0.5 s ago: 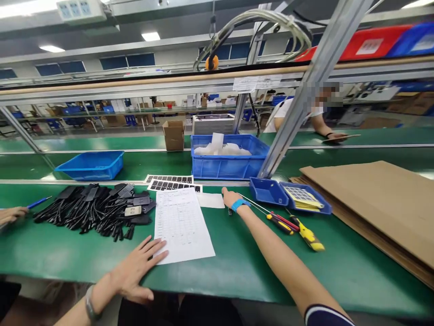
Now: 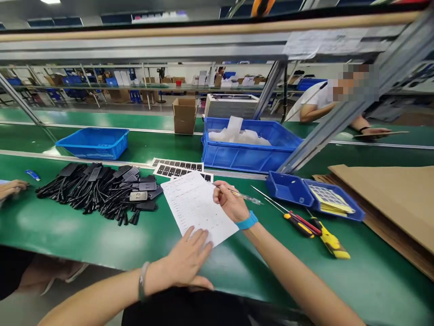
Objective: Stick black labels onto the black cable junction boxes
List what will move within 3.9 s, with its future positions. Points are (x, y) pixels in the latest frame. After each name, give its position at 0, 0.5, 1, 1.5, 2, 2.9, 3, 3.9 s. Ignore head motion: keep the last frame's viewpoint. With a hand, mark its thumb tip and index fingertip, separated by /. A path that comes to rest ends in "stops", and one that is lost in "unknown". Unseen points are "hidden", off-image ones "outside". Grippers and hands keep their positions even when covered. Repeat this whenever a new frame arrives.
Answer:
black and clear pen: (237, 194) (217, 204) (217, 213) (214, 212) (213, 213) (212, 213) (213, 214) (220, 208)
left hand: (213, 299)/(214, 246) (220, 278)/(232, 267) (224, 273)/(235, 270) (225, 275)/(236, 271) (224, 271)/(234, 267) (224, 270)/(235, 268) (224, 270)/(234, 267) (221, 274)/(233, 270)
right hand: (218, 185)/(211, 188) (198, 208)/(199, 210) (200, 216)/(203, 216) (199, 215)/(205, 217) (197, 215)/(204, 217) (198, 215)/(205, 217) (198, 214)/(205, 217) (206, 211)/(212, 212)

